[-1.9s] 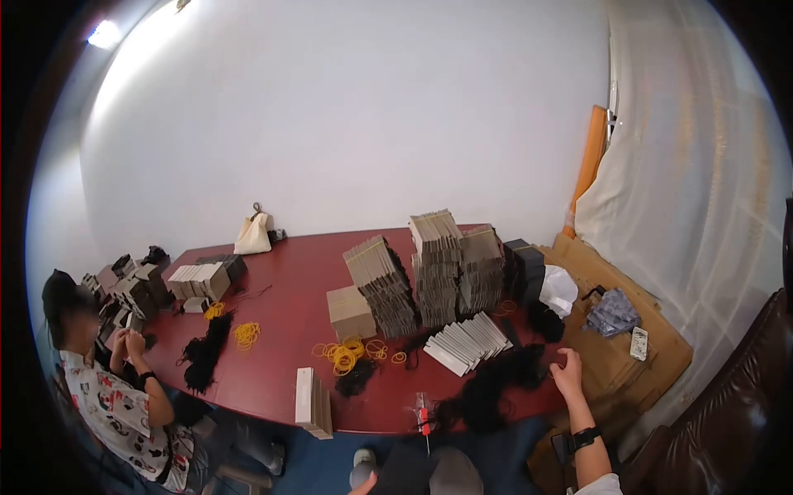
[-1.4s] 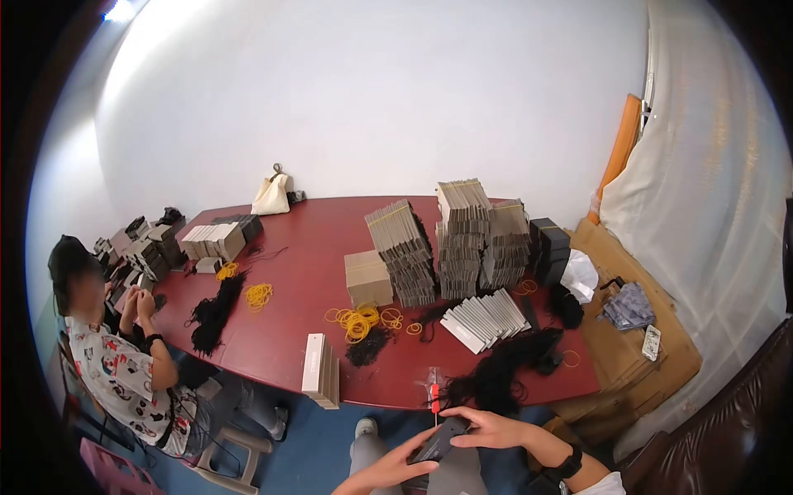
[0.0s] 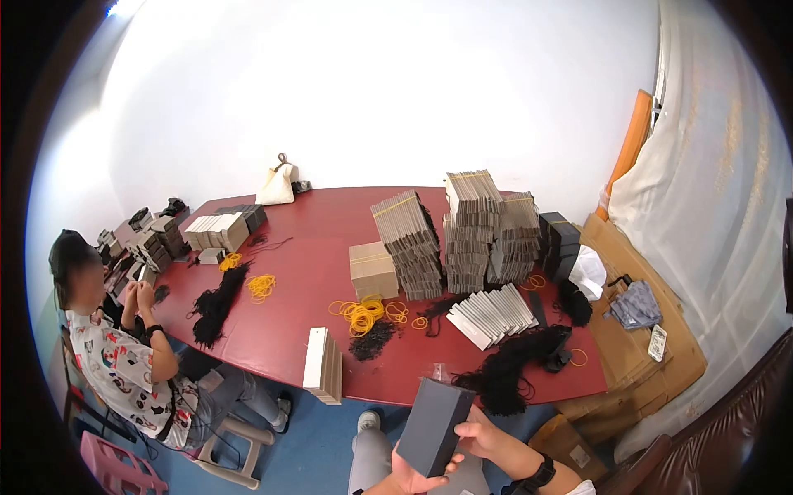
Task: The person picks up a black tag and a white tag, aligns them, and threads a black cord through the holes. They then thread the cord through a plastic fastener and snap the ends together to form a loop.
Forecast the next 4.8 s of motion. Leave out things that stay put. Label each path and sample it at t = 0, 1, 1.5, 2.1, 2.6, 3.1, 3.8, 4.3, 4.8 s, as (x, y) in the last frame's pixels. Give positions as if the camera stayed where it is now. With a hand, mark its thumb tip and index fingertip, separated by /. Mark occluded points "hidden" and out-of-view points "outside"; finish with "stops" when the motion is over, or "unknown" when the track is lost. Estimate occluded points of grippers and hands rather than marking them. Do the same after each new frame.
thick stack of black tags: (435, 427) (544, 296) (542, 297) (538, 300) stops
handful of black tags: hidden hidden hidden hidden hidden hidden hidden (544, 295) (474, 433)
handful of white tags: hidden hidden hidden hidden hidden hidden hidden (332, 354) (403, 435)
left hand: (402, 430)/(455, 431) (363, 439)/(391, 427) (366, 441)/(391, 427) (368, 448)/(390, 432) (367, 444)/(379, 428) (329, 364)/(304, 356) (326, 358)/(306, 356) (337, 377)/(317, 365) (406, 447)/(392, 437)
right hand: (457, 428)/(433, 405) (543, 281)/(540, 293) (540, 284)/(540, 297) (539, 284)/(540, 298) (535, 287)/(549, 286) (536, 295)/(552, 290) (539, 294)/(553, 294) (542, 314)/(558, 304) (474, 448)/(486, 436)

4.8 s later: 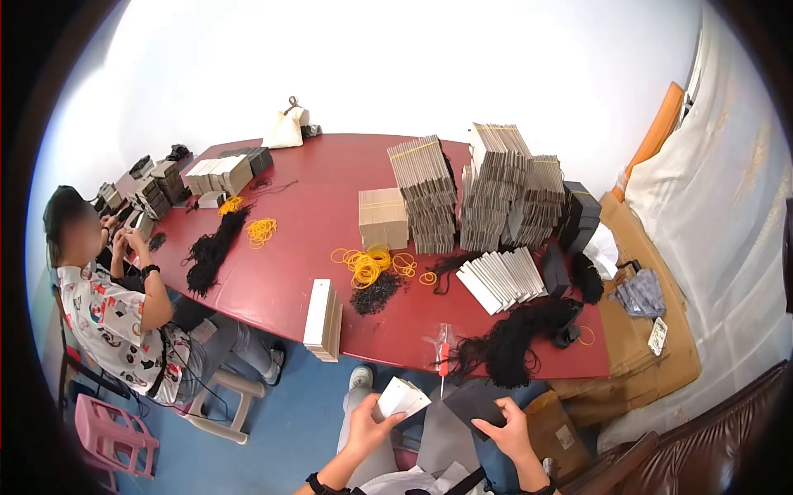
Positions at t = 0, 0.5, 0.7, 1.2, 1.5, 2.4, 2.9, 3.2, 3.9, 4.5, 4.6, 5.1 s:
handful of black tags: (476, 403) (463, 399) (465, 392) (496, 395) (474, 411) (497, 389) (465, 407) (462, 412) (477, 397) (462, 405) (463, 401) (487, 393)
handful of white tags: (401, 400) (403, 402) (415, 403) (417, 404) (417, 400) (424, 403) (421, 399) (420, 400) (420, 401) (410, 396) (400, 394) (419, 396)
left hand: (404, 414)/(389, 402) (407, 415)/(390, 405) (415, 414)/(400, 404) (418, 415)/(404, 406) (417, 412)/(403, 403) (427, 417)/(416, 408) (426, 413)/(417, 401) (425, 414)/(415, 402) (425, 412)/(415, 404) (423, 408)/(412, 402) (416, 404)/(404, 399) (428, 407)/(420, 399)
right hand: (475, 420)/(487, 408) (461, 410)/(479, 404) (465, 402)/(481, 398) (485, 403)/(493, 400) (472, 422)/(480, 416) (485, 398)/(496, 398) (463, 419)/(476, 413) (463, 420)/(477, 417) (476, 399)/(487, 398) (463, 412)/(472, 410) (462, 407)/(472, 407) (483, 403)/(494, 401)

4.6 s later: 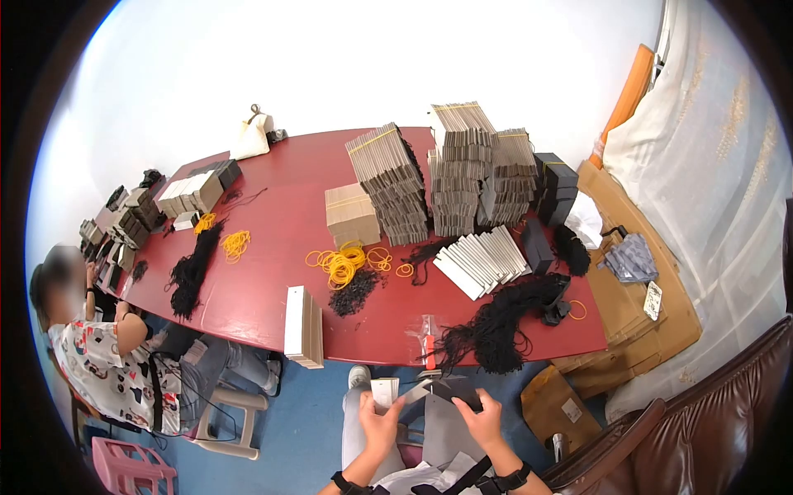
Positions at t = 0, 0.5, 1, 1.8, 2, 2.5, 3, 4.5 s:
handful of black tags: (456, 392) (480, 381) (450, 399) (454, 399) (455, 396) (464, 396) (453, 398) (456, 392)
handful of white tags: (390, 392) (410, 392) (390, 393) (410, 404) (406, 399) (398, 388) (391, 401) (409, 403)
left hand: (407, 401)/(395, 398) (421, 403)/(411, 396) (404, 404)/(394, 396) (419, 415)/(408, 406) unknown
right hand: (456, 399)/(466, 397) (478, 392)/(490, 388) (451, 409)/(461, 403) (454, 409)/(464, 405) (457, 403)/(466, 399) (462, 409)/(472, 403) (457, 405)/(466, 400) (458, 399)/(462, 394)

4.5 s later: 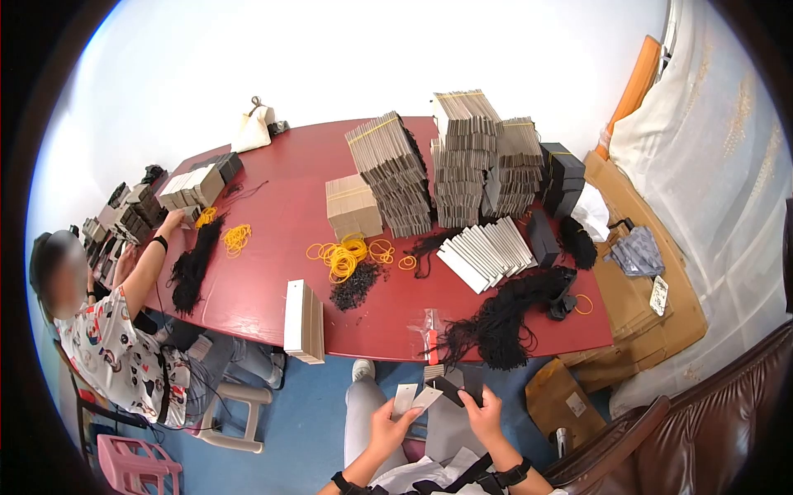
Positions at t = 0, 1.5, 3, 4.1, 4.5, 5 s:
handful of white tags: (411, 398) (429, 403) hidden hidden hidden hidden
handful of black tags: hidden hidden hidden (521, 289) (462, 407) (453, 394)
handful of white tags: hidden hidden hidden (409, 390) (417, 391) (379, 390)
left hand: (419, 409)/(414, 401) (434, 413)/(426, 411) (298, 316)/(283, 303) (403, 405)/(397, 396) (410, 402)/(404, 396) (394, 394)/(388, 392)
right hand: (460, 394)/(464, 390) (461, 407)/(462, 407) (515, 309)/(522, 317) (538, 304)/(540, 300) (483, 410)/(485, 406) (466, 400)/(471, 397)

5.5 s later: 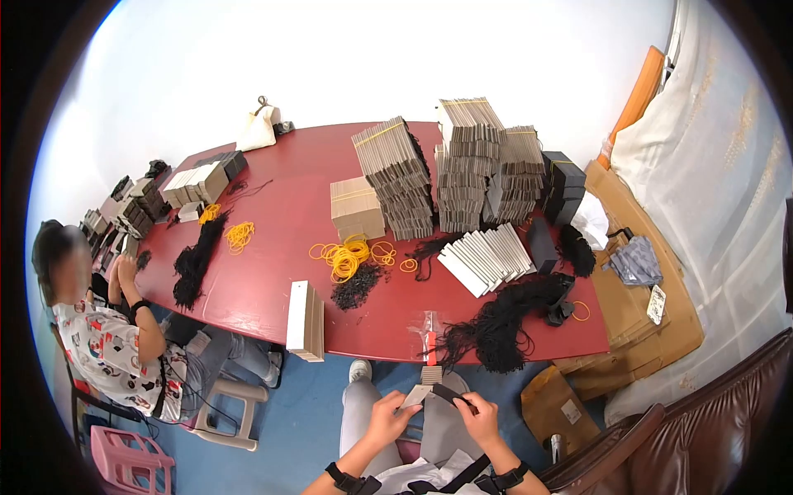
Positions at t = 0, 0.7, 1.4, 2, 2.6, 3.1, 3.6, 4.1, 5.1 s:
handful of black tags: hidden hidden hidden hidden (552, 236) (454, 394) (454, 393) (453, 389) hidden
handful of white tags: hidden hidden hidden hidden (291, 296) (388, 383) (415, 400) (427, 394) hidden
left hand: (419, 408)/(412, 403) (429, 404)/(424, 403) (389, 396)/(384, 396) (301, 321)/(286, 312) (294, 320)/(278, 308) (373, 394)/(370, 388) (405, 410)/(404, 403) (423, 400)/(417, 399) (356, 318)/(349, 319)
right hand: (457, 400)/(460, 400) (453, 398)/(464, 386) (440, 390)/(453, 378) (545, 253)/(561, 255) (557, 260)/(568, 257) (481, 399)/(481, 393) (472, 400)/(475, 397) (459, 394)/(467, 384) (427, 349)/(430, 344)

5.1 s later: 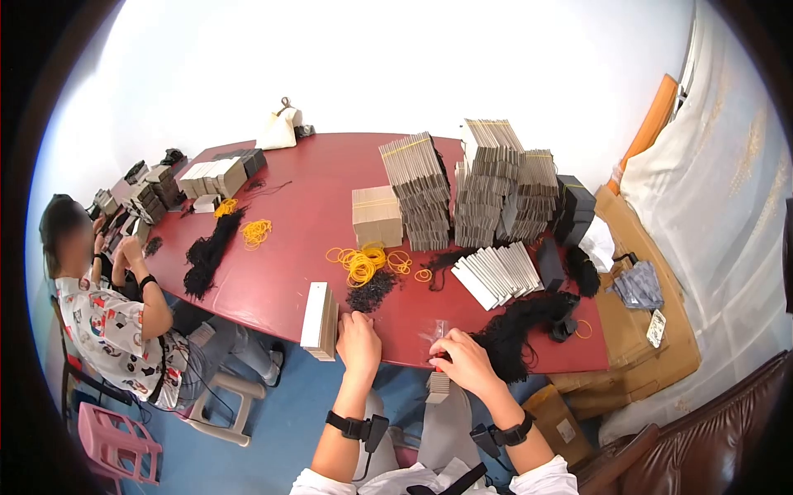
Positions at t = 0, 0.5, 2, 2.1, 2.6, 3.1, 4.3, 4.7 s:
black cord: hidden hidden (411, 387) (410, 386) (410, 396) (410, 408) (417, 432) (416, 418)
small black plastic fastener: hidden hidden (406, 383) (405, 383) (406, 392) (406, 404) (410, 399) (418, 412)
left hand: (371, 321)/(363, 322) (386, 348)/(382, 347) (405, 387)/(397, 378) (405, 388)/(399, 379) (343, 358)/(345, 360) (404, 410)/(408, 412) (410, 405)/(410, 402) (418, 415)/(418, 414)
right hand: (438, 355)/(441, 350) (435, 356)/(439, 352) (414, 383)/(415, 377) (415, 384)/(416, 380) (428, 405)/(422, 397) (427, 387)/(431, 381) (430, 410)/(430, 406) (419, 416)/(425, 409)

